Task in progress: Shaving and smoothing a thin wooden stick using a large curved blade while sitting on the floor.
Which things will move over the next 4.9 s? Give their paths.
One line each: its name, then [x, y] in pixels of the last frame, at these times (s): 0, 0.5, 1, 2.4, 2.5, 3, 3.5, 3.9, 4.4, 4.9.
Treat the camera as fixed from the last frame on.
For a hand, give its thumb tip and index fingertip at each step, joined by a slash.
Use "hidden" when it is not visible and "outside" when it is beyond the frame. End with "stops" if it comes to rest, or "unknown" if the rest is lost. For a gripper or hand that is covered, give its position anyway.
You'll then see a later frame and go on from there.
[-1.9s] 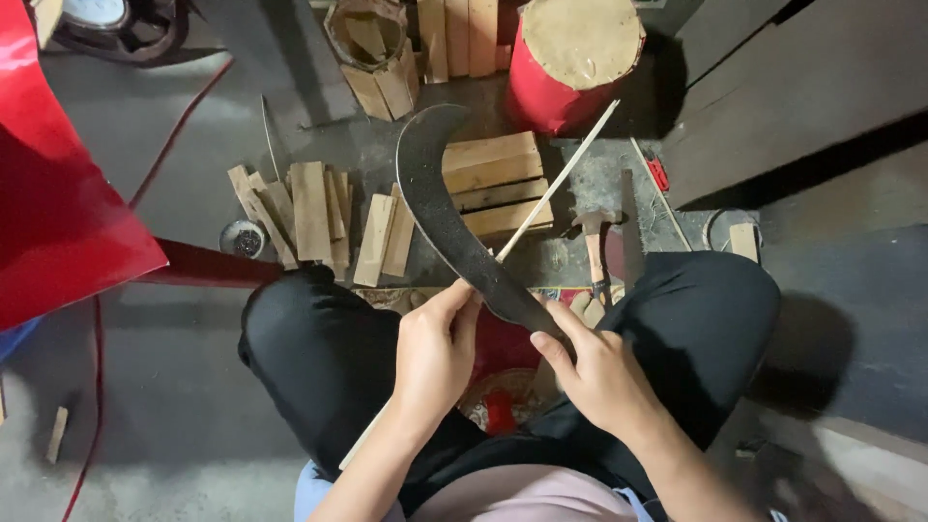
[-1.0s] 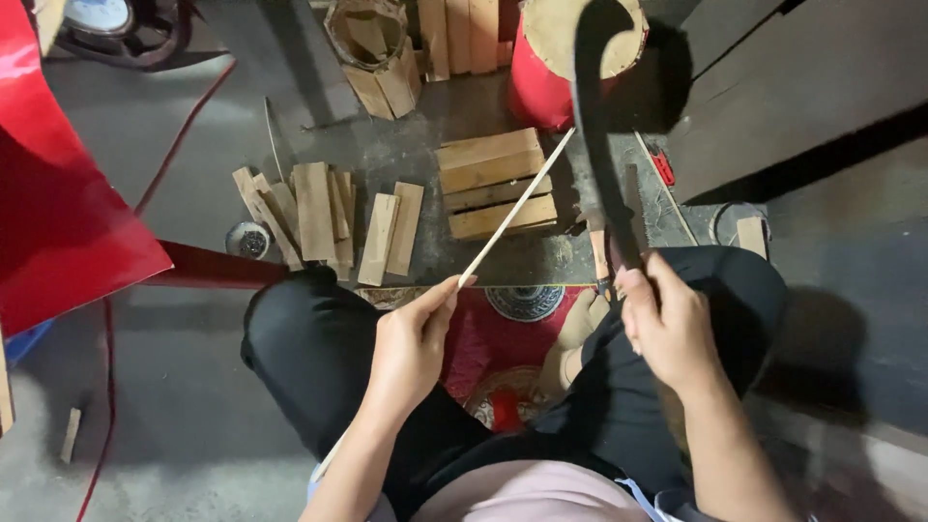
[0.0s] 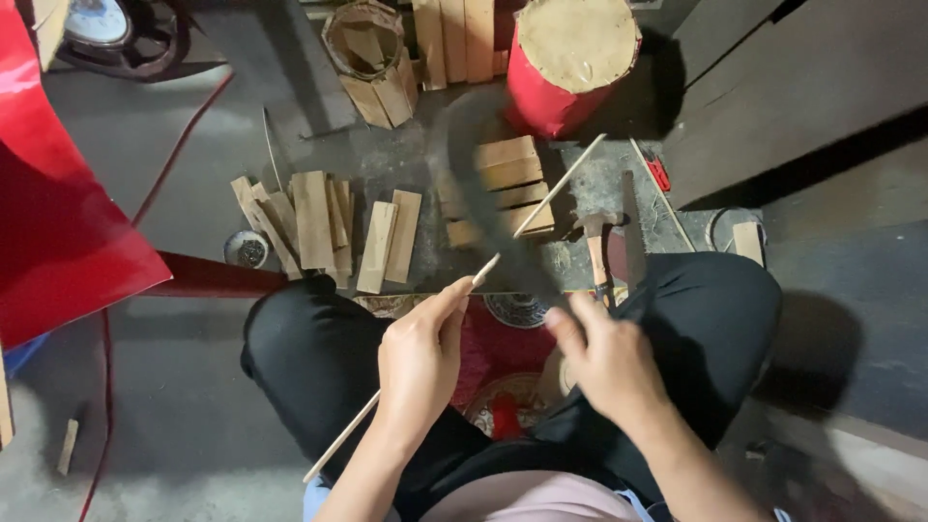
large curved blade with wooden handle: [505, 249] [501, 257] [505, 252] [482, 276] [481, 273] [474, 278] [469, 282] [632, 234] [572, 253] [573, 251]
thin wooden stick: [455, 303] [457, 297] [451, 303] [461, 300] [463, 296] [470, 304] [467, 305] [439, 278] [360, 253] [508, 282]
left hand: [454, 309]/[471, 275] [454, 304]/[472, 274] [457, 303]/[463, 278] [464, 306]/[473, 288] [465, 304]/[475, 288] [470, 315]/[479, 306] [464, 316]/[477, 323] [436, 280]/[464, 265] [381, 258]/[390, 247] [445, 277]/[467, 253]
right hand: [554, 316]/[565, 310] [546, 324]/[557, 308] [553, 326]/[571, 312] [546, 340]/[564, 322] [546, 338]/[566, 326] [543, 348]/[562, 332] [541, 348]/[562, 331] [643, 295]/[621, 335] [616, 353]/[570, 307] [614, 330]/[567, 277]

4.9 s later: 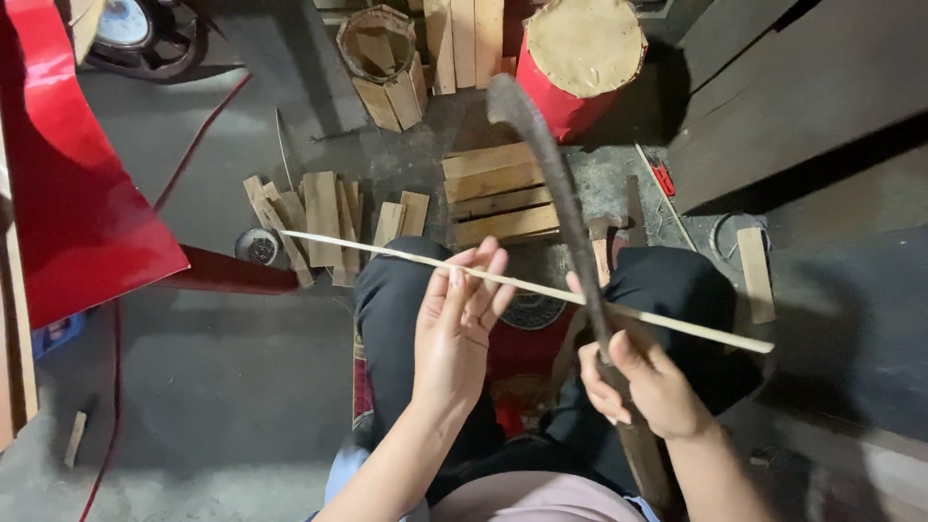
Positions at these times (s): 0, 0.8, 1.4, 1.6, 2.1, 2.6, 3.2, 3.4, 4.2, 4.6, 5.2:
large curved blade with wooden handle: [580, 254] [752, 234] [514, 286] [482, 304] [489, 289] [474, 308] [484, 299] [483, 302] [471, 307] [508, 277] [519, 272]
thin wooden stick: [515, 283] [668, 268] [586, 163] [596, 161] [588, 161] [583, 165] [596, 157] [599, 158] [602, 160] [587, 164] [590, 159]
left hand: [453, 277]/[475, 253] [433, 307]/[435, 292] [488, 304]/[504, 324] [486, 314]/[488, 346] [476, 315]/[482, 348] [468, 319]/[470, 349] [465, 313]/[464, 351] [467, 314]/[467, 350] [472, 325]/[479, 323] [469, 316]/[469, 305] [473, 317]/[475, 304]
right hand: [619, 333]/[574, 280] [764, 299]/[696, 254] [575, 372]/[570, 330] [547, 378]/[545, 336] [555, 359]/[565, 323] [547, 366]/[555, 325] [555, 361]/[564, 323] [555, 364]/[561, 328] [545, 367]/[556, 334] [557, 353]/[570, 324] [560, 358]/[572, 326]

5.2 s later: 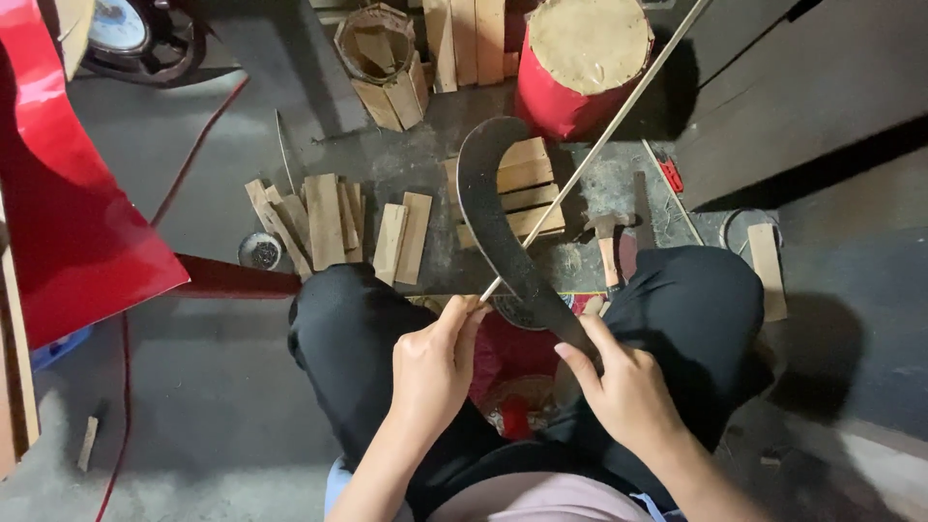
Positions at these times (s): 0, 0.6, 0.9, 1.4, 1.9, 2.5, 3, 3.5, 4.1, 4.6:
large curved blade with wooden handle: [519, 273] [517, 281] [506, 285] [598, 228] [620, 262] [628, 255] [677, 231] [479, 292] [473, 297] [510, 267]
thin wooden stick: [589, 158] [595, 158] [589, 157] [564, 169] [414, 183] [469, 299] [455, 301] [462, 297] [467, 302] [466, 310]
left hand: [474, 318]/[475, 305] [474, 314]/[498, 336] [464, 309]/[475, 348] [460, 306]/[469, 341] [518, 315]/[540, 317] [510, 338]/[495, 311] [457, 302]/[449, 301] [462, 310]/[468, 299] [463, 320]/[474, 303] [473, 312]/[481, 295]
right hand: [562, 358]/[574, 325] [565, 362]/[574, 332] [564, 365]/[573, 330] [619, 330]/[622, 331] [604, 363]/[585, 340] [601, 361]/[600, 362] [654, 334]/[624, 320] [542, 366]/[549, 336] [528, 367]/[543, 355] [546, 342]/[564, 317]

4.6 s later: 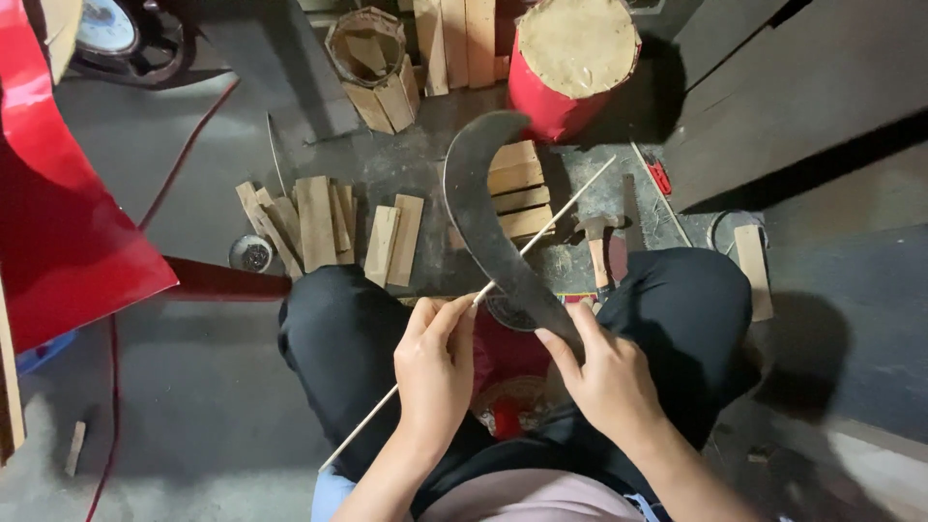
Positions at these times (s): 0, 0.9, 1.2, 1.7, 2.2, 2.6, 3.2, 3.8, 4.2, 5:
large curved blade with wooden handle: [508, 268] [503, 271] [504, 265] [487, 280] [490, 279] [567, 234] [476, 284] [507, 271] [499, 275] [488, 277]
left hand: [471, 313]/[480, 296] [472, 311]/[476, 299] [465, 307]/[469, 296] [462, 303]/[465, 295] [461, 304]/[465, 291] [454, 303]/[465, 277] [463, 304]/[469, 289] [467, 305]/[472, 293] [460, 306]/[464, 292] [464, 304]/[467, 287]
right hand: [543, 342]/[562, 318] [551, 340]/[571, 310] [541, 340]/[559, 312] [541, 342]/[558, 316] [543, 343]/[561, 318] [591, 330]/[601, 307] [544, 346]/[561, 329] stops

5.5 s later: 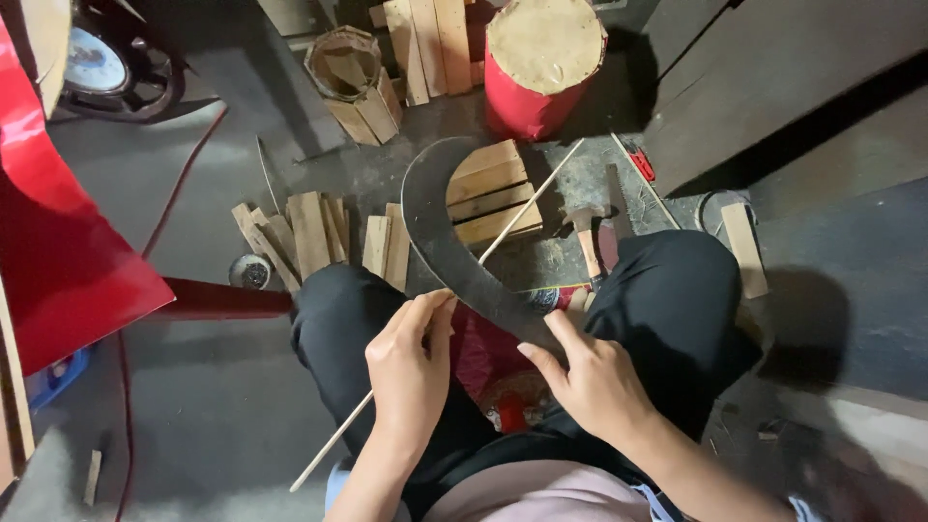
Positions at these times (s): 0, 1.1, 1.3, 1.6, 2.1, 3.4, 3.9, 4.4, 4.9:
large curved blade with wooden handle: [473, 286] [520, 242] [670, 197] [592, 245] [576, 265] [553, 245] [589, 228] [570, 228] [475, 262]
thin wooden stick: [439, 310] [431, 321] [417, 326] [431, 322] [265, 246] [395, 249] [378, 209] [347, 379] [338, 359]
left hand: [446, 309]/[448, 293] [439, 315]/[440, 308] [429, 316]/[436, 311] [441, 306]/[451, 306] [281, 253]/[302, 241] [316, 245]/[304, 234] [512, 288]/[502, 240] [481, 295]/[485, 287] [433, 265]/[435, 261]
right hand: [534, 342]/[552, 328] [568, 317]/[580, 308] [655, 274]/[657, 292] [613, 313]/[599, 322] [582, 326]/[560, 343] [548, 277]/[543, 305] [584, 262]/[596, 308] [579, 257]/[549, 288] [495, 316]/[510, 284]

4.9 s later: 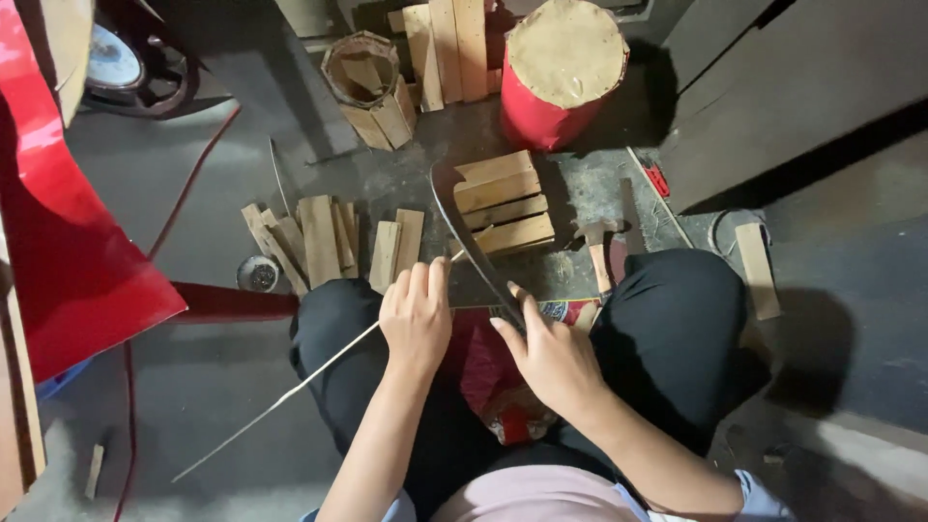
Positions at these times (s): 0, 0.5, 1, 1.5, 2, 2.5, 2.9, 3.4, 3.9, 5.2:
large curved blade with wooden handle: [483, 265] [473, 283] [468, 300] [466, 300] [594, 223] [474, 284] [473, 293] [489, 276] [603, 218] [492, 279]
thin wooden stick: [341, 354] [396, 393] [390, 405] [374, 426] [380, 418] [401, 400] [395, 412] [393, 419] [384, 408] [408, 396]
left hand: [441, 266]/[443, 262] [458, 316]/[458, 312] [458, 343]/[463, 322] [460, 344]/[469, 316] [459, 339]/[469, 313] [476, 333]/[481, 315] [474, 342]/[489, 322] [481, 331]/[494, 315] [474, 324]/[485, 294] [491, 325]/[501, 313]
right hand: [499, 321]/[515, 290] [510, 339]/[514, 324] [500, 359]/[519, 310] [501, 357]/[517, 287] [591, 295]/[614, 227] [513, 358]/[535, 286] [513, 363]/[534, 285] [518, 331]/[533, 259] [610, 309]/[620, 249] [533, 343]/[558, 268]

